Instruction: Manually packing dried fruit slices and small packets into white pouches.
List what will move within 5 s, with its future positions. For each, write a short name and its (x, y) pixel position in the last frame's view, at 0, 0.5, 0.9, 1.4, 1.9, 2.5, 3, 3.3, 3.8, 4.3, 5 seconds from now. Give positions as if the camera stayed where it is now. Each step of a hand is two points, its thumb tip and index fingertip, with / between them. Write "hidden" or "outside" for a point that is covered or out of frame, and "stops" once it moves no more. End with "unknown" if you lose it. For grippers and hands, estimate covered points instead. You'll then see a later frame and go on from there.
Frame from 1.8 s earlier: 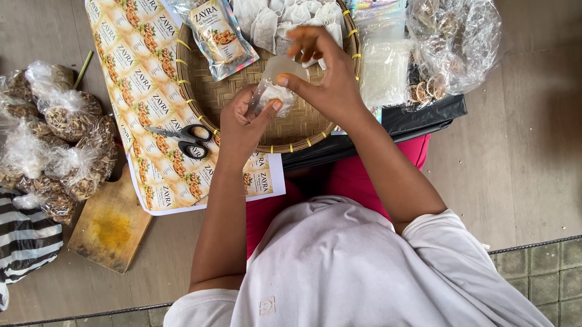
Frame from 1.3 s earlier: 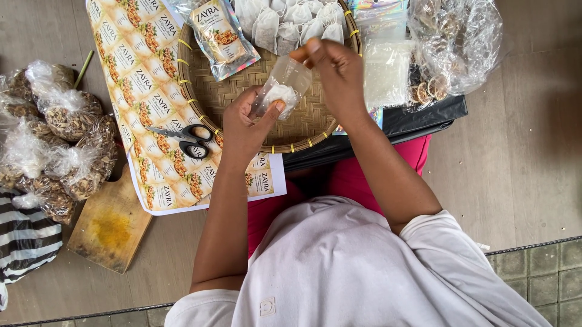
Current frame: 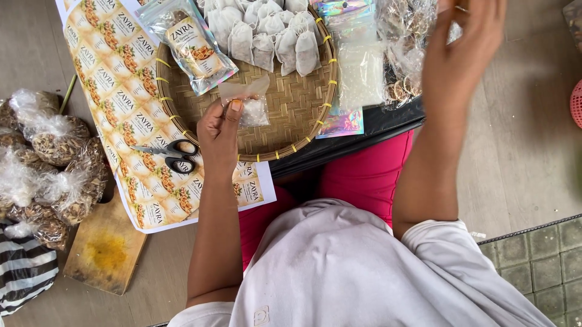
small clear plastic pouch: (247, 102) (250, 103) (250, 103) (252, 102) (253, 101) (250, 98) (255, 101) (256, 104) (250, 100) (253, 100) (266, 108)
dried citrus slice: hidden (401, 34) (409, 34) (416, 36) (440, 15) (310, 60) (261, 86) (258, 99) (251, 110) (253, 109) (265, 115)
left hand: (237, 102)/(250, 95) (241, 104)/(252, 96) (241, 104)/(248, 95) (242, 103)/(250, 96) (244, 102)/(249, 94) (242, 101)/(248, 90) (244, 99)/(256, 94) (241, 97)/(255, 110) (237, 97)/(251, 88) (244, 97)/(252, 88) (254, 103)/(264, 106)
right hand: (457, 3)/outside (399, 50)/(401, 17) (403, 44)/(402, 22) (404, 44)/(398, 28) (443, 2)/(431, 18) (312, 63)/(315, 32) (265, 84)/(259, 72) (259, 93)/(259, 84) (253, 115)/(250, 97) (276, 93)/(272, 64) (375, 36)/(398, 19)

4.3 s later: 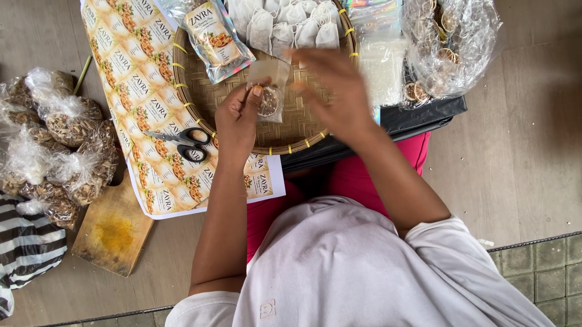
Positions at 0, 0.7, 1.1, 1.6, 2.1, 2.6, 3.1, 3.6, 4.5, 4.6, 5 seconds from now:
small clear plastic pouch: (268, 92) (280, 101) (282, 102) (275, 85) (284, 78) (292, 81) (295, 85) (293, 85) (296, 85) (295, 85) (302, 92)
dried citrus slice: (267, 101) (279, 107) (280, 108) (274, 95) (284, 89) (292, 90) (293, 93) (292, 92) (295, 89) (293, 89) (300, 94)
left hand: (259, 88)/(268, 79) (269, 95)/(279, 99) (273, 96)/(280, 102) (263, 82)/(271, 74) (274, 82)/(281, 69) (278, 82)/(282, 73) (279, 76)/(280, 72) (281, 75)/(282, 69) (279, 81)/(278, 69) (276, 79)/(275, 69) (282, 86)/(283, 70)
right hand: (293, 86)/(291, 55) (399, 31)/(425, 14) (393, 40)/(423, 20) (362, 43)/outside (288, 84)/(292, 72) (293, 78)/(298, 73) (297, 76)/(314, 44) (300, 75)/(295, 63) (304, 74)/(302, 59) (303, 75)/(302, 60) (315, 77)/(311, 60)

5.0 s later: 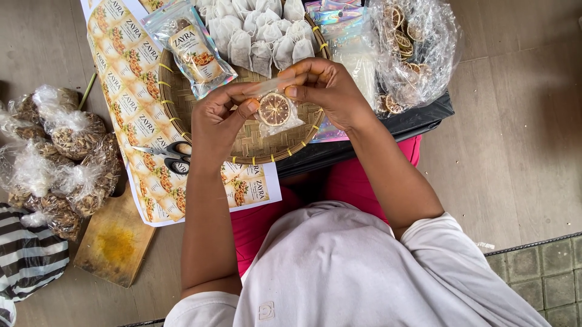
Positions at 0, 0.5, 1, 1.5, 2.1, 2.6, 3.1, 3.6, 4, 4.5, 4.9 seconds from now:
small clear plastic pouch: (276, 107) (282, 116) (282, 116) (284, 113) (278, 101) (268, 84) (265, 87) (265, 83) (268, 82) stops
dried citrus slice: (275, 109) (279, 116) (279, 115) (280, 110) (275, 102) (268, 91) (264, 88) (262, 83) (267, 82) (269, 80) (270, 85)
left hand: (256, 103)/(256, 88) (263, 104)/(265, 95) (258, 100)/(270, 103) (256, 107)/(268, 103) (265, 100)/(267, 95) (258, 93)/(257, 85) (246, 87)/(255, 81) (246, 87)/(252, 84) (246, 85)/(250, 87) (249, 83)/(253, 87) (248, 85)/(257, 92)
right hand: (289, 93)/(284, 77) (293, 95)/(292, 90) (293, 92)/(295, 96) (293, 88)/(295, 93) (291, 84)/(291, 89) (277, 94)/(276, 64) (286, 77)/(288, 81) (283, 75)/(291, 73) (288, 76)/(296, 74) (297, 72)/(295, 70) (283, 78)/(279, 78)

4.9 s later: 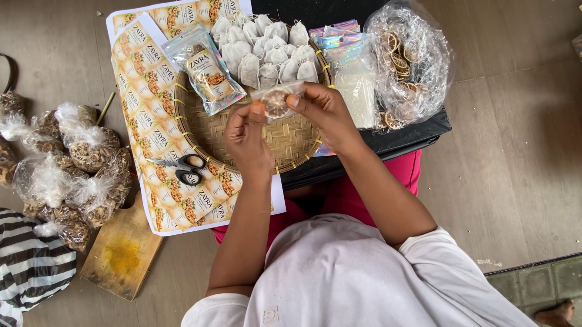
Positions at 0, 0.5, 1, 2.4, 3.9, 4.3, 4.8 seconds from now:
small clear plastic pouch: (276, 101) (273, 103) (272, 100) (273, 106) (275, 103) (274, 92) (278, 113)
left hand: (255, 102)/(263, 108) (255, 105)/(261, 111) (252, 100)/(258, 100) (258, 109)/(255, 110) (257, 111)/(258, 113) (277, 114)/(266, 91) (261, 119)/(262, 111)
right hand: (287, 97)/(283, 96) (291, 96)/(295, 101) (288, 98)/(292, 99) (286, 101)/(290, 97) (293, 91)/(296, 95) (279, 106)/(279, 95) (291, 100)/(293, 107)

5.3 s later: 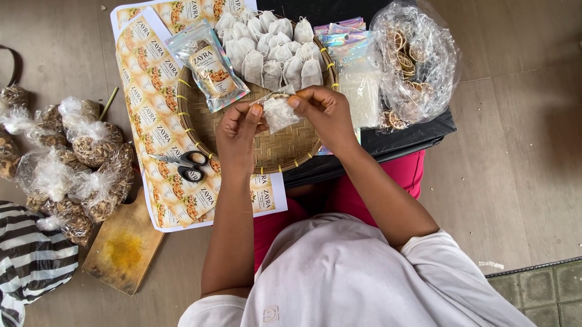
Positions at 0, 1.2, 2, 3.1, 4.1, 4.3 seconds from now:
small clear plastic pouch: (278, 110) (239, 104) stops
small white packet: (279, 113) (239, 106) stops
stack of clear plastic pouches: (360, 95) (360, 95) (360, 98) (349, 99) (280, 115) (278, 116)
left hand: (257, 107)/(260, 107) (346, 146)/(353, 126) (352, 152)/(355, 128) (342, 125)/(324, 94) (275, 116)/(277, 103) (277, 114)/(278, 105)
right hand: (289, 98)/(289, 103) (365, 52)/(352, 62) (344, 71)/(347, 73) (340, 91)/(340, 90) (297, 105)/(291, 102) (297, 104)/(290, 103)

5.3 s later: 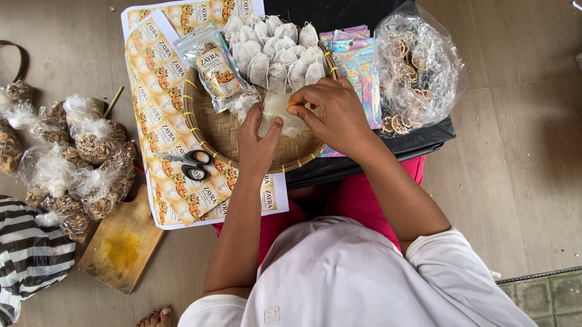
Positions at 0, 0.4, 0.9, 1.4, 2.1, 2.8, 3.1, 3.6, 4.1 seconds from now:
left hand: (279, 120)/(277, 104) (281, 116)/(276, 98) (273, 112)/(267, 96) (272, 108)/(267, 98) (264, 107)/(262, 100) (272, 109)/(276, 97) (278, 114)/(284, 105) (278, 114)/(285, 98) (282, 111)/(287, 98)
right hand: (292, 107)/(294, 106) (295, 99)/(294, 97) (297, 94)/(293, 94) (290, 104)/(291, 95) (292, 110)/(293, 111) (287, 118)/(288, 109) (301, 99)/(299, 98) (292, 112)/(296, 112) (293, 105)/(298, 103)

